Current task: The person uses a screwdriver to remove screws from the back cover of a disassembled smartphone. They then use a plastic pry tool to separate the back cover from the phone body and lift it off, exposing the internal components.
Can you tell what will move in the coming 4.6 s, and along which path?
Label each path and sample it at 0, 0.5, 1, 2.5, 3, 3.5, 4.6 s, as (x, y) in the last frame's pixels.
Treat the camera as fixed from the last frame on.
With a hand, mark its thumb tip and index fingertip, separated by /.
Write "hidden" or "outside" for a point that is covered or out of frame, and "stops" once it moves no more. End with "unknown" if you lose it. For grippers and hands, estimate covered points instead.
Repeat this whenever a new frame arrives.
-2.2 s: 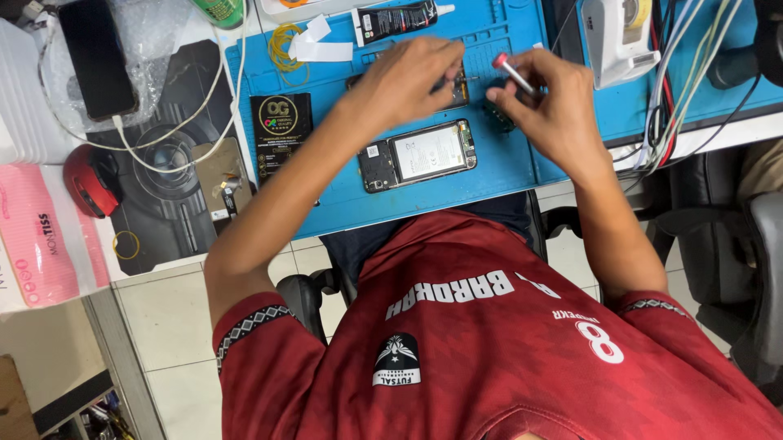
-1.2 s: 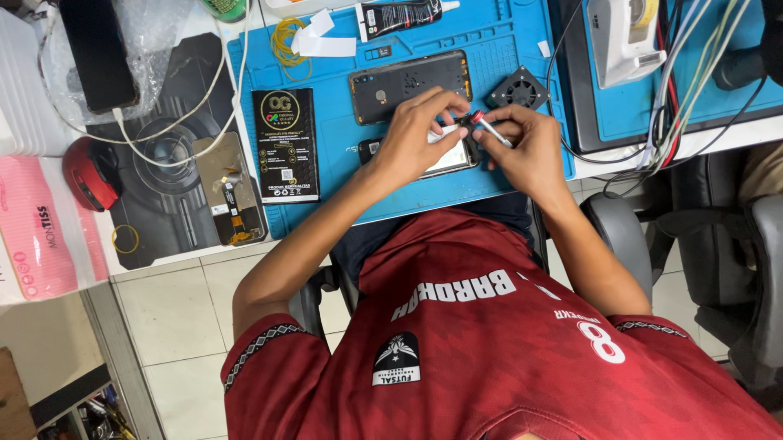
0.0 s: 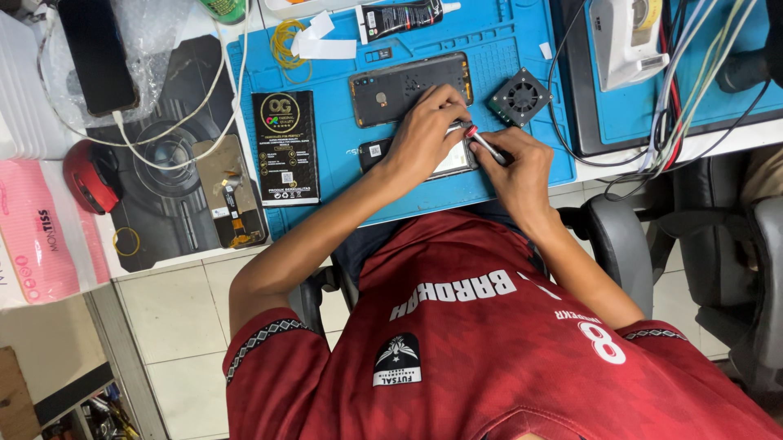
silver screwdriver with red cap: (487, 145) (485, 159) (485, 176) (447, 21) (433, 20) (433, 24) (541, 74)
left hand: (465, 131)/(465, 118) (469, 135)/(466, 131) (470, 153)/(466, 130) (479, 163)/(466, 119) stops
right hand: (474, 146)/(480, 134) (474, 164)/(477, 148) (476, 181)/(474, 161) outside (432, 9)/outside (433, 10)/outside (521, 88)/(583, 33)

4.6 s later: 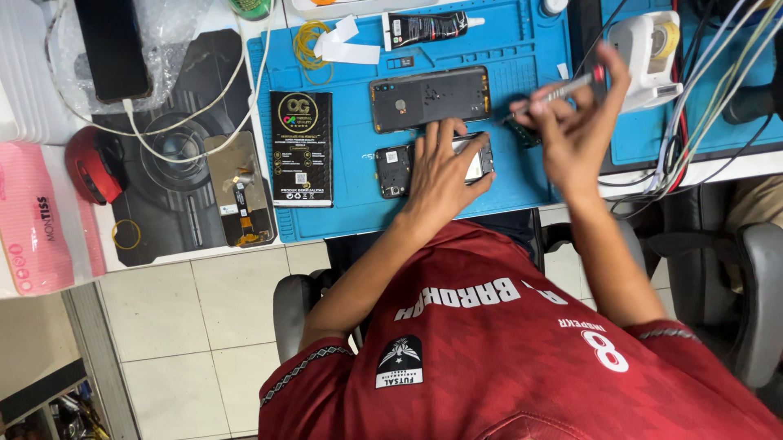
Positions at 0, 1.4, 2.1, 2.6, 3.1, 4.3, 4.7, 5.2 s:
silver screwdriver with red cap: (557, 94) (545, 137) (533, 141) (512, 134) (513, 134) (495, 145) (507, 140) (503, 139)
small black square cooling fan: (524, 120) (524, 120) (524, 120) (524, 120) (541, 109) (552, 32) stops
black smartphone with working screen: (114, 46) (114, 46) (114, 46) (114, 46) (114, 46) (114, 46) (108, 12) (94, 16)
left hand: (491, 177)/(484, 137) (494, 178)/(488, 136) (494, 178)/(489, 137) (481, 153)/(491, 115) (520, 122)/(567, 90) (501, 13)/outside (129, 16)/outside (131, 45)/(65, 20)
right hand: (536, 107)/(600, 59) (530, 140)/(578, 116) (525, 145)/(556, 115) (503, 138)/(500, 110) (514, 145)/(512, 121) (492, 154)/(500, 126) (509, 140)/(510, 113) (506, 140)/(510, 109)

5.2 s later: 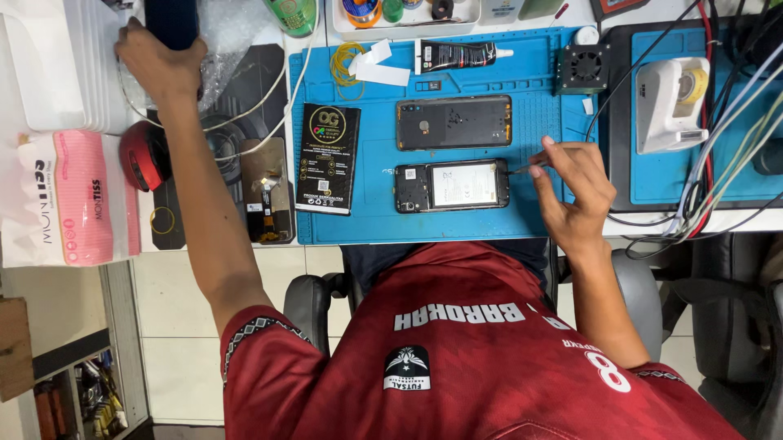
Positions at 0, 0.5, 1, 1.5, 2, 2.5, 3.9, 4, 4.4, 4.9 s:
silver screwdriver with red cap: (532, 164) (527, 166) (526, 167) (525, 164) (528, 157) (527, 156) (493, 82) (492, 82) (515, 96) (549, 120)
black smartphone with working screen: (171, 20) (160, 21) (162, 22) (169, 19) (177, 22) (181, 29) (187, 63) stops
left hand: (197, 46)/(145, 20) (201, 29)/outside (198, 27)/outside (202, 40)/(125, 6) (203, 35)/(129, 15) (200, 50)/(148, 27) (453, 129)/(451, 108) (453, 129)/(451, 108) (461, 128)/(457, 112) (469, 143)/(475, 133)
right hand: (535, 165)/(542, 136) (528, 165)/(535, 138) (528, 165)/(531, 141) (528, 172)/(528, 144) (531, 159)/(530, 124) (536, 161)/(529, 124) (502, 73)/(506, 49) (502, 73)/(506, 49) (533, 86)/(548, 61) (563, 118)/(591, 93)

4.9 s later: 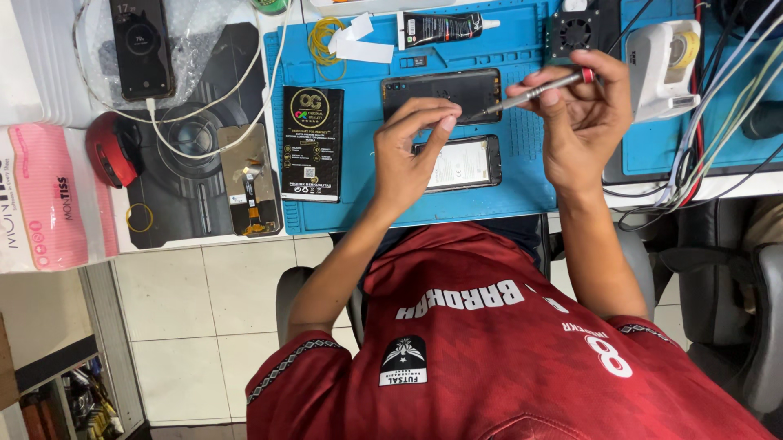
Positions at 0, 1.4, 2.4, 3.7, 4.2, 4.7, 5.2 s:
silver screwdriver with red cap: (533, 93) (427, 124) (398, 137) (472, 111) (509, 105) (511, 106) (513, 100)
left hand: (452, 121)/(458, 111) (406, 186)/(399, 148) (411, 189)/(404, 156) (431, 143)/(432, 138) (456, 147)/(460, 143) (466, 149)/(465, 144) (458, 140)/(462, 124)
right hand: (549, 89)/(576, 61) (428, 130)/(422, 84) (413, 146)/(394, 123) (486, 103)/(484, 64) (524, 96)/(528, 54) (524, 98)/(530, 58) (528, 89)/(541, 50)

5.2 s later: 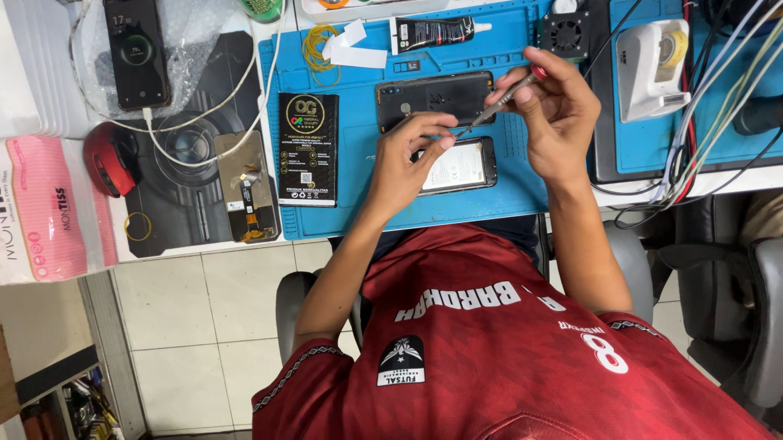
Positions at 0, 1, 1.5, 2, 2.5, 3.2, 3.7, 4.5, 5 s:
silver screwdriver with red cap: (503, 100) (509, 92) (487, 94) (464, 102) (456, 109) (400, 122) (382, 133) hidden hidden
left hand: (450, 141)/(453, 125) (410, 123)/(415, 115) (404, 117)/(402, 117) (422, 132)/(417, 128) (427, 140)/(414, 131) (381, 139)/(372, 122) (380, 172)/(376, 145) (373, 119)/(379, 104) (429, 117)/(423, 108)
right hand: (518, 90)/(529, 50) (527, 78)/(541, 46) (508, 82)/(523, 48) (478, 94)/(490, 53) (464, 97)/(464, 66) (403, 115)/(392, 79) (388, 138)/(369, 107) (385, 164)/(356, 142) (381, 159)/(364, 138)

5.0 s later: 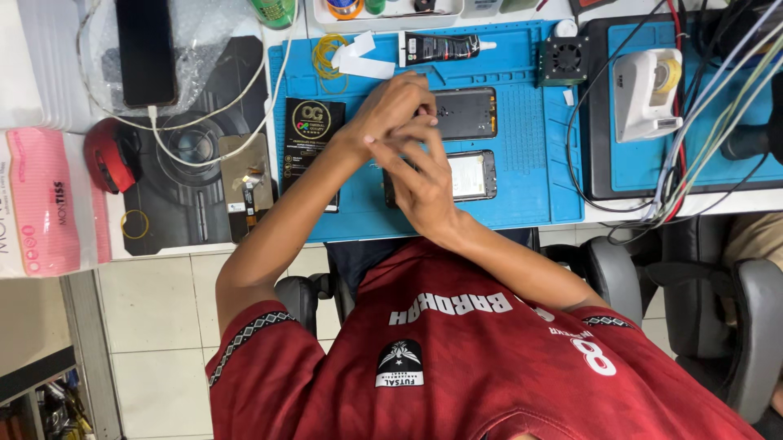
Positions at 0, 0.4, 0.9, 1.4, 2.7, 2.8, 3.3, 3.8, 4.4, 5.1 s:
silver screwdriver with red cap: hidden (386, 149) (542, 78) (495, 89) (425, 108) (422, 107) (426, 94) (420, 100) (405, 112) (396, 122)
left hand: (430, 124)/(425, 115) (422, 127)/(421, 115) (428, 122)/(423, 119) (429, 112)/(425, 108) (408, 134)/(393, 109) (408, 137)/(393, 111) (402, 129)/(386, 98) (402, 133)/(382, 103) (399, 146)/(388, 111) (380, 145)/(377, 125)
right hand: (384, 161)/(369, 139) (398, 154)/(384, 131) (567, 64)/(584, 33) (511, 75)/(522, 47) (434, 89)/(431, 66) (426, 91)/(425, 66) (422, 94)/(438, 48) (420, 105)/(420, 55) (407, 121)/(395, 77) (403, 133)/(386, 95)

